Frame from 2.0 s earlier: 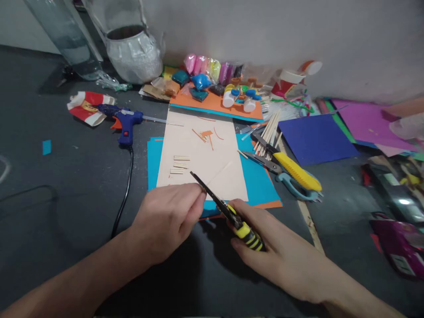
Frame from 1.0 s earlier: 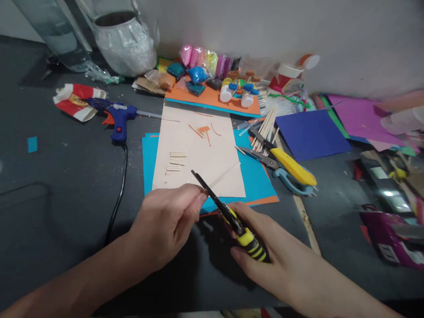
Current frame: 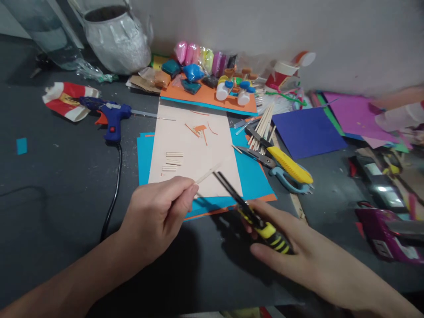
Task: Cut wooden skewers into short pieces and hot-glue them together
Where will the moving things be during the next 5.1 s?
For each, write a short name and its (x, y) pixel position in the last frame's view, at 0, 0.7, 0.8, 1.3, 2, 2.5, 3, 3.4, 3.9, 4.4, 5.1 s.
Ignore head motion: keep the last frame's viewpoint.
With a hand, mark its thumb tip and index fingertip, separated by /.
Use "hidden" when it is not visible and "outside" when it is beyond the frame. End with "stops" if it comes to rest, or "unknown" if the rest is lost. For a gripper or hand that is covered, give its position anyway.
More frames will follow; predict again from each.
black and yellow snips: (253, 217) (271, 191) (271, 191) (271, 191) (271, 191) (259, 191) (270, 191) (232, 201) (231, 205) (240, 202) (239, 204)
wooden skewer: (198, 181) (206, 198) (206, 195) (201, 193) (205, 187) (202, 186) stops
left hand: (193, 188)/(192, 204) (205, 200)/(205, 204) (201, 199)/(205, 199) (192, 194)/(190, 208) (199, 188)/(208, 190) (197, 187)/(203, 190) (195, 187)/(206, 189) (186, 187)/(201, 190) (190, 189)/(196, 203) (190, 187)/(198, 202) (192, 189)/(200, 194)
right hand: (248, 235)/(240, 207) (223, 199)/(213, 198) (217, 196)/(212, 200) (218, 201)/(210, 206) (226, 190)/(217, 192) (256, 209)/(267, 186) (269, 213)/(268, 183) (237, 219)/(224, 192) (237, 220)/(226, 201) (240, 214)/(231, 200) (240, 217)/(233, 204)

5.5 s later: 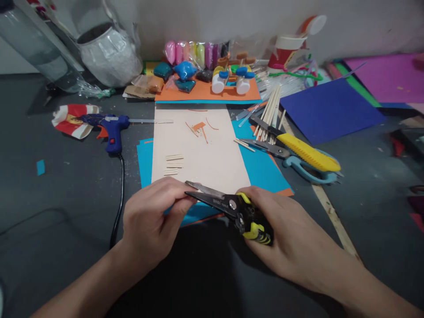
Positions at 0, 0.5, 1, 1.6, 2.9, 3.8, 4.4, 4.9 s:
black and yellow snips: (240, 210) (244, 207) (248, 202) (255, 183) (267, 181) (274, 180) (233, 206) (235, 213)
wooden skewer: (197, 193) (198, 193) (198, 188) (202, 195) (193, 181) (176, 173) (181, 186) (182, 188)
left hand: (187, 194)/(198, 199) (190, 193)/(198, 200) (191, 194)/(202, 197) (197, 197)/(207, 198) (201, 184)/(203, 185) (180, 166)/(181, 179) (180, 187)/(183, 194) (185, 194)/(187, 199)
right hand: (248, 225)/(237, 211) (249, 222)/(239, 207) (251, 216)/(244, 204) (256, 198)/(257, 178) (205, 187)/(209, 199) (293, 199)/(280, 172) (245, 228)/(228, 196) (249, 229)/(234, 211)

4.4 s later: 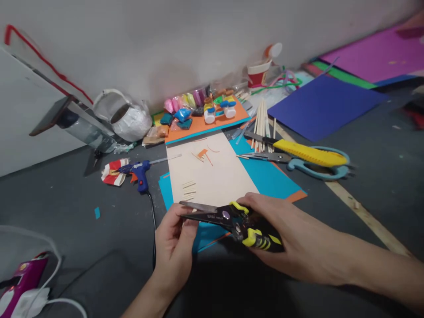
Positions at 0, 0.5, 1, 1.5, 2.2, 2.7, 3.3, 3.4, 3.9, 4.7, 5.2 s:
black and yellow snips: (237, 221) (243, 226) (244, 217) (246, 227) (245, 225) (246, 224) (247, 218) (247, 222) (248, 220) (247, 223) (251, 216)
left hand: (193, 213)/(197, 217) (199, 217)/(201, 221) (195, 217)/(203, 219) (198, 218)/(202, 231) (197, 216)/(201, 225) (194, 216)/(201, 231) (195, 216)/(206, 222) (195, 215)/(206, 224) (194, 219)/(209, 225) (195, 215)/(215, 226) (194, 214)/(211, 226)
right hand: (260, 239)/(237, 212) (266, 241)/(247, 225) (259, 237)/(242, 219) (271, 244)/(255, 231) (271, 242)/(256, 233) (265, 245)/(257, 237) (266, 237)/(257, 230) (266, 240)/(259, 233) (267, 236)/(259, 230) (268, 240)/(258, 229) (259, 234)/(256, 225)

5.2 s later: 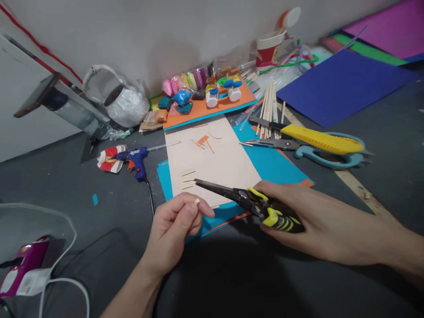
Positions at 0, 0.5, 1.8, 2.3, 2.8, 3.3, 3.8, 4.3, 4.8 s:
black and yellow snips: (254, 203) (250, 214) (250, 192) (255, 171) stops
wooden skewer: (197, 201) hidden (191, 195) (194, 193) (218, 207) (221, 216) (232, 222) hidden hidden
very short wooden skewer piece: hidden hidden hidden (194, 205) (208, 216) (221, 223) (230, 224) (233, 236) (234, 233)
left hand: (193, 200)/(211, 213) (196, 203)/(199, 206) (192, 190)/(206, 211) (195, 186)/(196, 174) (206, 193)/(209, 194) (215, 199)/(245, 193) (222, 206)/(246, 219) (236, 225)/(238, 248) (242, 228)/(237, 253)
right hand: (261, 222)/(258, 213) (267, 232)/(261, 222) (255, 211)/(253, 195) (260, 185)/(273, 174) (241, 213)/(234, 197) (222, 222)/(222, 218) (237, 220)/(237, 223) (246, 236)/(234, 232) (247, 237)/(242, 232)

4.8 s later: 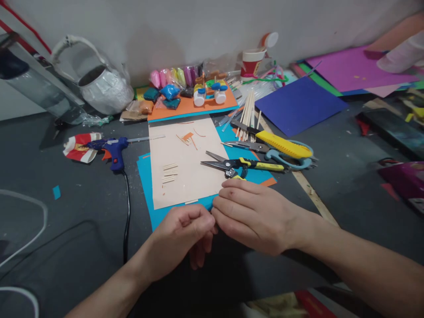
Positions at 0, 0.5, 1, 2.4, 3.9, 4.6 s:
left hand: (218, 215)/(211, 238) (218, 215)/(212, 236) (216, 217)/(216, 238) (220, 222)/(225, 238) (216, 218)/(220, 240) (220, 223)/(219, 229)
right hand: (222, 222)/(217, 220) (224, 221)/(218, 222) (213, 218)/(218, 218) (217, 215)/(224, 219) (215, 221)/(217, 219) (212, 218)/(218, 219)

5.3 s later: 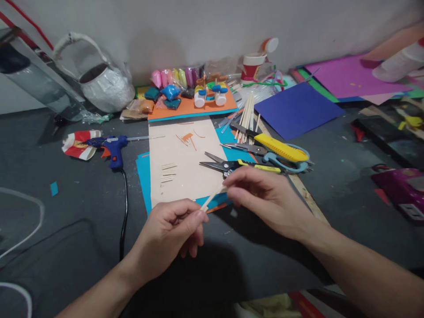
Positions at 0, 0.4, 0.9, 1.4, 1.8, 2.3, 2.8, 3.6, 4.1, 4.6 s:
black and yellow snips: (234, 169) (234, 171) (232, 159) (225, 197) (221, 211) (226, 210) stops
wooden skewer: (211, 197) (189, 179) (173, 170) (179, 174) (188, 183) (190, 185) (190, 185) stops
very short wooden skewer piece: (204, 208) (181, 193) (168, 183) (173, 188) (178, 191) (184, 195) stops
left hand: (206, 212)/(207, 226) (185, 192)/(189, 208) (171, 183)/(176, 197) (174, 188)/(179, 204) (181, 200)/(184, 215) (182, 201)/(184, 219) (184, 200)/(185, 219) (186, 199)/(183, 219) (183, 199)/(180, 224) (184, 198)/(181, 223)
right hand: (225, 187)/(224, 188) (244, 191)/(245, 163) (246, 181)/(245, 152) (248, 218)/(214, 189) (249, 228)/(212, 202) (250, 230)/(216, 197) (246, 231)/(210, 202) (248, 227)/(214, 200) (246, 229)/(211, 205) (247, 229)/(216, 210)

